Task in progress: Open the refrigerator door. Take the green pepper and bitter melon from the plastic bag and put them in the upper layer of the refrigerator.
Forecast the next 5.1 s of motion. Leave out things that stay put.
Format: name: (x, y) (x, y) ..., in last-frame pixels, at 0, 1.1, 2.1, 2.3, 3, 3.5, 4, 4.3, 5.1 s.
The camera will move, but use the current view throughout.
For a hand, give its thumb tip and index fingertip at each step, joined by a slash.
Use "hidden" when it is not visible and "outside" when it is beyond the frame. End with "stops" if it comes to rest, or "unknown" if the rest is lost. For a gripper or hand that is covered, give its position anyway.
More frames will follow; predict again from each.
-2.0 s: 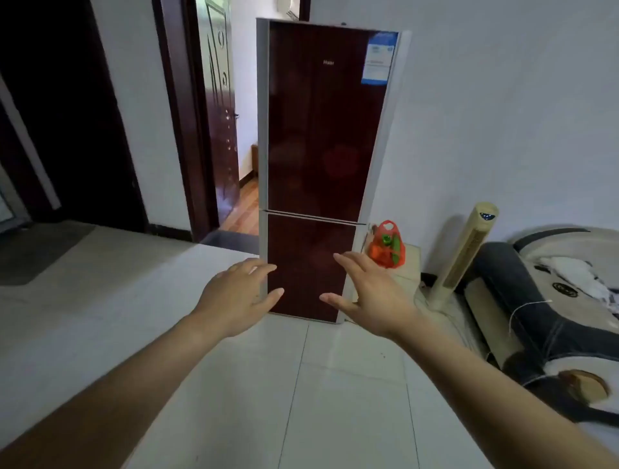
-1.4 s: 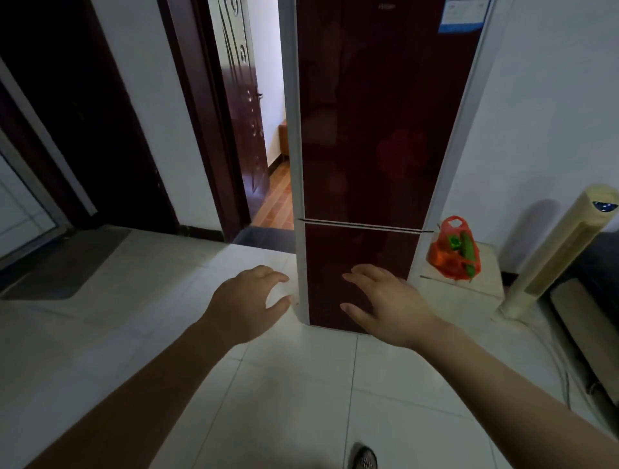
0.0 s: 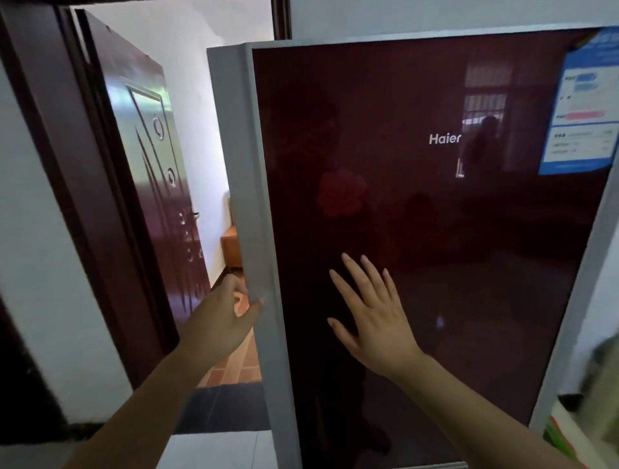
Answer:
dark red upper refrigerator door: (416, 251) (406, 254) (577, 363) outside (613, 346) outside outside stops
left hand: (264, 297)/(252, 296) (272, 330)/(254, 315) unknown
right hand: (331, 318)/(335, 270) (368, 374)/(362, 314) unknown

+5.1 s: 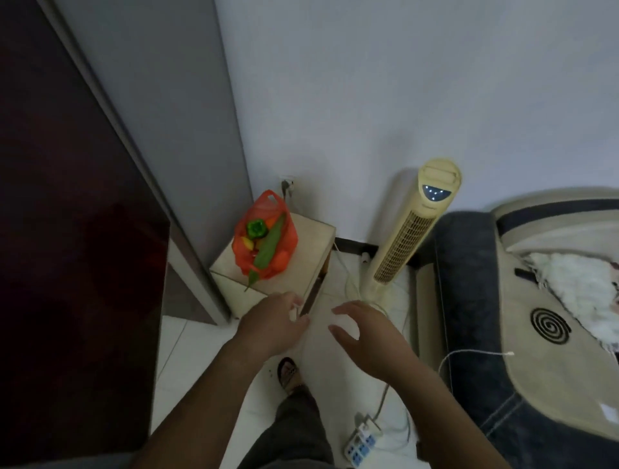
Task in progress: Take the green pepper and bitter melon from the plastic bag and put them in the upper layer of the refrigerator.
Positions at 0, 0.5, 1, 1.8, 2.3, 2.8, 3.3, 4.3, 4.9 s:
green bell pepper: (256, 229) (256, 229) (256, 229) (256, 229) (256, 229) (256, 229) (256, 229) (255, 215) (235, 258)
green bitter melon: (270, 244) (270, 244) (270, 244) (270, 244) (268, 249) (268, 231) (266, 232) (266, 232) (266, 243)
left hand: (311, 311)/(303, 297) (276, 204)/(273, 204) (250, 209)/(250, 208) (271, 213)/(269, 211) (283, 213)/(277, 209) (275, 214)/(267, 200) (259, 223)/(251, 220) (260, 225)/(238, 210) (246, 258)/(220, 254)
right hand: (330, 324)/(328, 306) (321, 197)/(320, 190) (283, 189)/(279, 191) (280, 195)/(273, 199) (284, 208)/(281, 207) (289, 202)/(289, 201) (271, 212)/(262, 211) (260, 211)/(245, 200) (267, 239)/(255, 235)

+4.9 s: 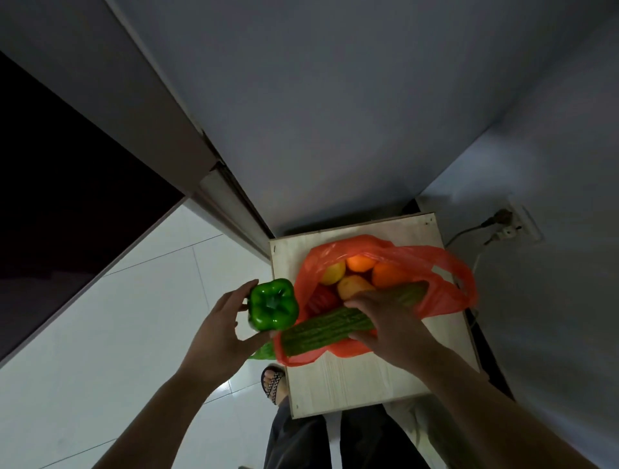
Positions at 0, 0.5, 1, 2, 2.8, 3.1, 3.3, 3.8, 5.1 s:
green bell pepper: (273, 305) (347, 285) (351, 280) (364, 279) (372, 300) (380, 297) (401, 295) (561, 429) hidden
green bitter melon: (343, 323) (363, 317) (363, 317) (407, 320) (510, 288) (465, 284) (583, 294) hidden hidden
left hand: (277, 334)/(259, 279) (354, 310)/(334, 255) (357, 299)/(338, 255) (374, 314)/(354, 246) (381, 345)/(362, 258) (393, 341)/(373, 254) (420, 353)/(396, 233) outside unknown
right hand: (346, 329)/(342, 296) (431, 292)/(430, 268) (427, 292)/(422, 263) (457, 315)/(458, 291) (521, 299)/(539, 280) (483, 310)/(491, 291) outside unknown

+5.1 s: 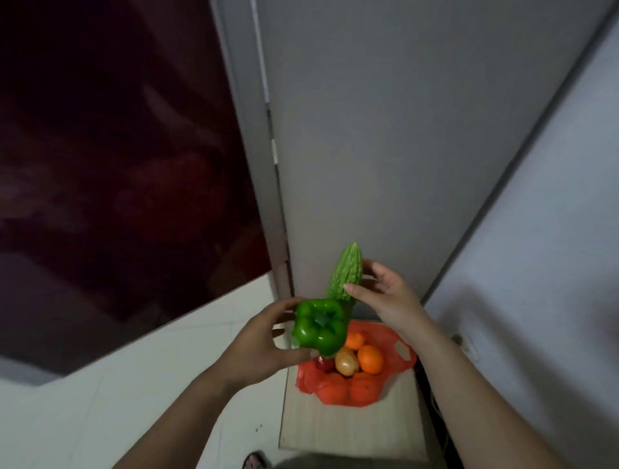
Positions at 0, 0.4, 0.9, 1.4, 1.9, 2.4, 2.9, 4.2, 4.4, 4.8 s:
green bell pepper: (320, 326) (173, 405) outside outside outside outside outside (259, 84) (268, 80) (274, 51)
green bitter melon: (344, 282) (220, 366) (11, 434) outside outside outside (4, 163) (254, 94) (264, 99) (266, 70)
left hand: (320, 355)/(311, 303) (182, 434)/(154, 389) outside outside outside outside outside (248, 89)/(263, 69) (255, 81)/(276, 67) (260, 55)/(281, 36)
right hand: (344, 289)/(346, 267) (216, 359)/(214, 334) (9, 427)/outside outside outside outside (7, 161)/(14, 147) (256, 90)/(267, 82) (269, 95)/(277, 87) (268, 58)/(285, 55)

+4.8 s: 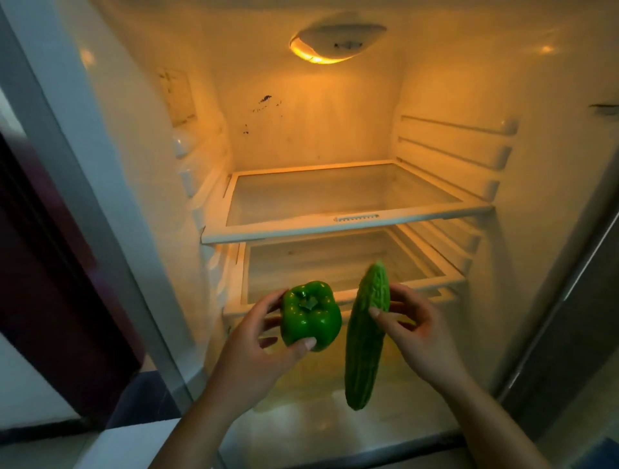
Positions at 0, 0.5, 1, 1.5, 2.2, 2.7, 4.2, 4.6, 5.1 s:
green bell pepper: (310, 315) (302, 221) (285, 182) (286, 181) (293, 174) (293, 174) (271, 173) (267, 172) (265, 174)
green bitter melon: (367, 336) (376, 282) (383, 259) (382, 258) (392, 205) (395, 197) (344, 200) (332, 195) (319, 189)
left hand: (315, 343)/(293, 290) (312, 250)/(281, 198) (292, 185)/(267, 153) (287, 182)/(258, 152) (396, 244)/(378, 198) (406, 195)/(390, 159) (287, 187)/(255, 146) (279, 186)/(250, 144) (278, 186)/(249, 143)
right hand: (374, 315)/(377, 286) (389, 240)/(385, 215) (400, 206)/(390, 184) (401, 211)/(393, 186) (428, 126)/(420, 114) (407, 165)/(412, 132) (321, 181)/(335, 163) (316, 183)/(326, 161) (306, 188)/(315, 160)

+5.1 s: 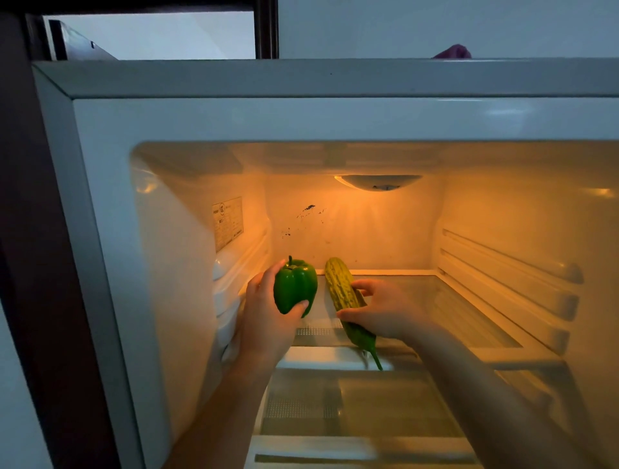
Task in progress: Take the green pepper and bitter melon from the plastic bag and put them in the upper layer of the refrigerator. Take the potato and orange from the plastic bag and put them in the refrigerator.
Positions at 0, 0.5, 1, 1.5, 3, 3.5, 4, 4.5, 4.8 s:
left hand: (306, 302)/(283, 258) (309, 293)/(280, 257) (326, 396)/(300, 351) outside unknown
right hand: (334, 308)/(348, 275) (349, 305)/(359, 283) (389, 385)/(390, 354) outside unknown

